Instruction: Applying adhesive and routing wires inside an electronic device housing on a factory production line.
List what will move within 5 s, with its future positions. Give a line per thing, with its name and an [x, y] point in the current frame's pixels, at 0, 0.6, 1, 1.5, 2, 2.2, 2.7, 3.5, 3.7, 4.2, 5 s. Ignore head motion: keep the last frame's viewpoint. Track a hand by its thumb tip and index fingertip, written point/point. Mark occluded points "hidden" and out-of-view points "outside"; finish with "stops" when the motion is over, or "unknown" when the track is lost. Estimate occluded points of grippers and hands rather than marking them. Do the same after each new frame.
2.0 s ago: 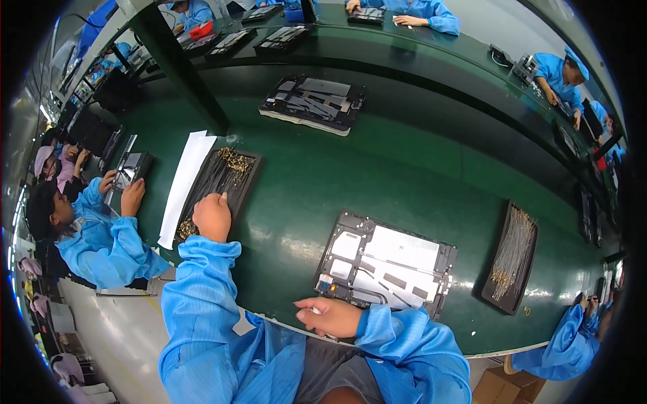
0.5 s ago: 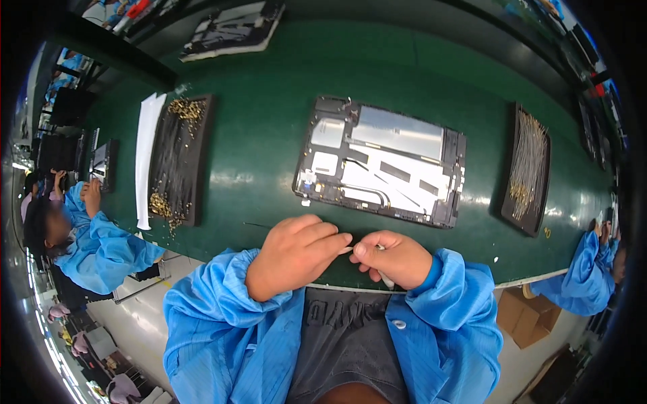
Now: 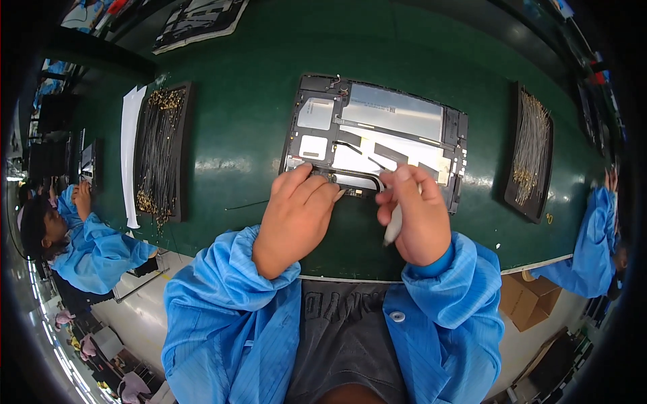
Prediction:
white pen-shaped tool: [393, 224] [369, 182] [369, 185] [365, 179] [361, 173] [364, 169] [368, 176] hidden hidden hidden [450, 220]
thin black wire: [249, 205] [252, 187] [252, 189] [249, 190] [273, 195] [258, 162] [319, 187] [314, 151] [313, 147] [311, 139] [308, 124]
thin gray wire: hidden hidden hidden hidden hidden hidden hidden hidden hidden [383, 238] [407, 204]
left hand: [334, 201]/[337, 190] [327, 198]/[332, 185] [328, 200]/[333, 188] [323, 204]/[330, 188] [301, 199]/[309, 208] [267, 166]/[274, 169] [321, 216]/[325, 205] [289, 190]/[305, 196] unknown
right hand: [398, 173]/[382, 175] [383, 175]/[391, 154] [385, 181]/[391, 158] [324, 190]/[333, 179] [373, 136]/[368, 131] [382, 134]/[372, 128] [376, 122]/[370, 114] [522, 166]/[522, 164] [522, 191]/[526, 193] [421, 293]/[417, 287] [488, 197]/[489, 172]

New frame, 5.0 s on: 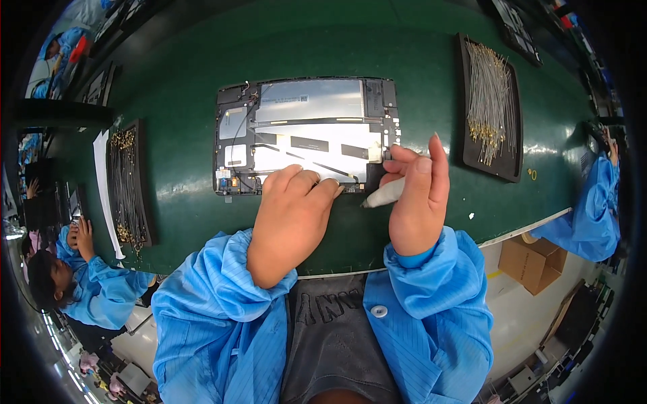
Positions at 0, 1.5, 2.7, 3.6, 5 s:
white pen-shaped tool: [384, 194] [421, 188] [323, 193] [323, 182] [355, 181]
left hand: [331, 198]/[334, 186] [211, 161]/[200, 149] [188, 179]/[206, 175] unknown
right hand: [418, 162]/[421, 136] [438, 142]/[431, 132] [302, 165]/[311, 149] [305, 149]/[307, 136] [343, 150]/[339, 139]

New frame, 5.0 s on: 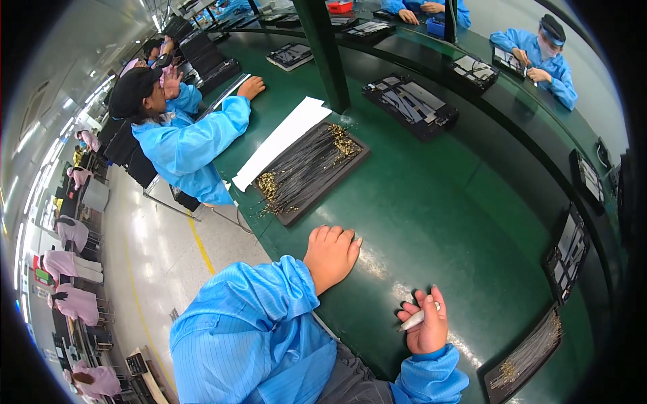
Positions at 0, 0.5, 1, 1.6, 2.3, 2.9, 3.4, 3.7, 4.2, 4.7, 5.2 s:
white pen-shaped tool: [414, 319] [423, 322] [431, 323] [441, 325] [535, 282] [540, 266] [436, 354] [430, 354] [418, 353] [407, 353] [415, 359]
black and silver device housing: [567, 252] [567, 252] [567, 252] [567, 252] [560, 243] [561, 232] [493, 292] [462, 339] [468, 315] stops
right hand: [430, 298]/[432, 289] [439, 301]/[440, 291] [447, 303]/[447, 293] [461, 304]/[453, 297] [551, 271]/[540, 268] [556, 254]/[547, 257] [455, 330]/[439, 327] [383, 374]/[381, 362] [396, 345]/[389, 336] [405, 327]/[396, 322] [407, 325]/[395, 323]

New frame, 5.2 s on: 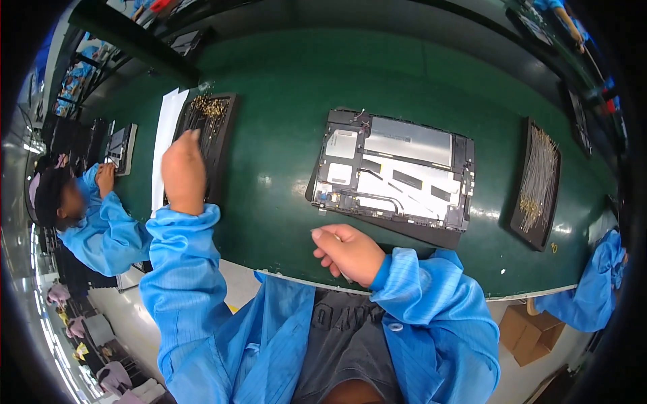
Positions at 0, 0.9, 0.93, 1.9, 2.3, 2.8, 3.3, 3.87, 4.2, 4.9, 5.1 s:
white pen-shaped tool: [364, 260] [387, 264] [388, 266] [394, 209] [388, 210] [383, 209] [379, 208] [405, 197] [401, 202] hidden hidden
thin black wire: hidden [263, 216] [264, 218] [281, 202] [280, 201] [279, 201] [280, 200] [315, 212] [306, 201] [338, 217] [339, 213]
left hand: [199, 139]/[195, 138] [321, 252]/[326, 237] [322, 253]/[327, 238] [352, 223]/[355, 212] [348, 225]/[354, 212] [346, 227]/[352, 212] [350, 220]/[354, 209] [315, 210]/[318, 220] [304, 220]/[308, 214] [342, 237]/[347, 234] [344, 230]/[351, 228]
right hand: [316, 232]/[315, 236] [365, 263]/[361, 258] [365, 264]/[363, 261] [419, 195]/[420, 174] [413, 208]/[412, 185] [344, 215]/[353, 207] [385, 191]/[387, 185] [435, 162]/[419, 160] [425, 168]/[415, 158] [362, 188]/[358, 178] [354, 189]/[352, 175]

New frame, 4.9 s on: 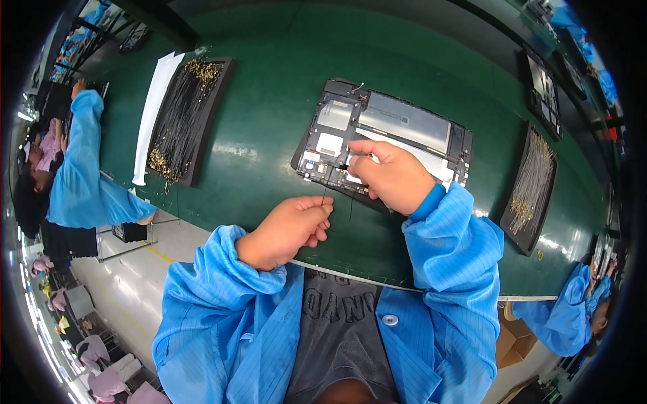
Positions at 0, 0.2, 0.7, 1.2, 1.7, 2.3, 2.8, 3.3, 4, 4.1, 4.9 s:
white pen-shaped tool: hidden hidden hidden hidden hidden hidden hidden [447, 216] [431, 209] [431, 214] [433, 263]
black and silver device housing: [387, 139] [387, 139] [387, 139] [387, 139] [387, 139] [387, 139] [387, 139] [387, 139] [387, 139] [387, 139] [381, 157]
thin black wire: [327, 189] [329, 185] [368, 133] [370, 131] [373, 132] [396, 136] [396, 136] [396, 136] [396, 136] [396, 136] [373, 128]
thin gray wire: hidden hidden hidden hidden [528, 195] [497, 195] [402, 259] [407, 207] [406, 207] hidden hidden
left hand: [329, 210]/[333, 207] [332, 203]/[338, 202] [307, 191]/[319, 197] [298, 185]/[318, 192] [302, 185]/[323, 193] [373, 264]/[388, 242] [378, 257]/[397, 245] [395, 213]/[402, 204] [394, 213]/[401, 204] [391, 214]/[399, 205] [269, 124]/[272, 125]
right hand: [357, 161]/[352, 151] [348, 161]/[346, 147] [434, 139]/[432, 139] [512, 207]/[519, 207] [522, 211]/[523, 210] [503, 236]/[502, 234] [407, 267]/[401, 264] [469, 215]/[474, 202] [444, 204]/[442, 202] [427, 199]/[428, 202] [432, 206]/[413, 224]

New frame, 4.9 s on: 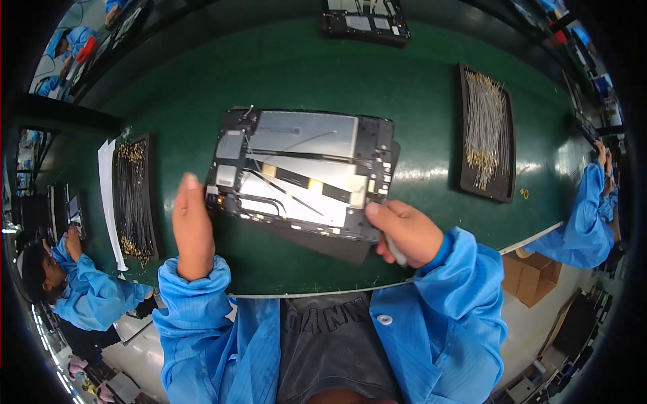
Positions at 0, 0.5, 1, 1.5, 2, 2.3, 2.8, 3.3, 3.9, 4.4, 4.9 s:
white pen-shaped tool: [396, 252] [301, 91] [338, 55] hidden hidden hidden hidden hidden [313, 211] stops
black and silver device housing: [301, 174] [189, 35] stops
black and silver device housing: [364, 19] [364, 19] [340, 5] [273, 128] [310, 167] stops
thin black wire: hidden hidden hidden hidden hidden hidden [241, 212] [290, 244] [212, 235] stops
left hand: [196, 183]/[204, 179] [199, 178]/[212, 191] [208, 187]/[214, 186] [232, 176]/[248, 159] [148, 176]/[137, 172] [133, 193]/[132, 195] [227, 222]/[226, 211] [276, 248]/[281, 236] [282, 229]/[281, 219] stops
right hand: [371, 200]/[365, 220] [290, 27]/[311, 39] [351, 18]/[342, 29] [265, 265]/[263, 251] [270, 285]/[273, 266] [275, 257]/[275, 242] [284, 228]/[287, 214] [296, 242]/[295, 245] [331, 194]/[329, 175] [320, 205]/[322, 189] [323, 197]/[323, 186]

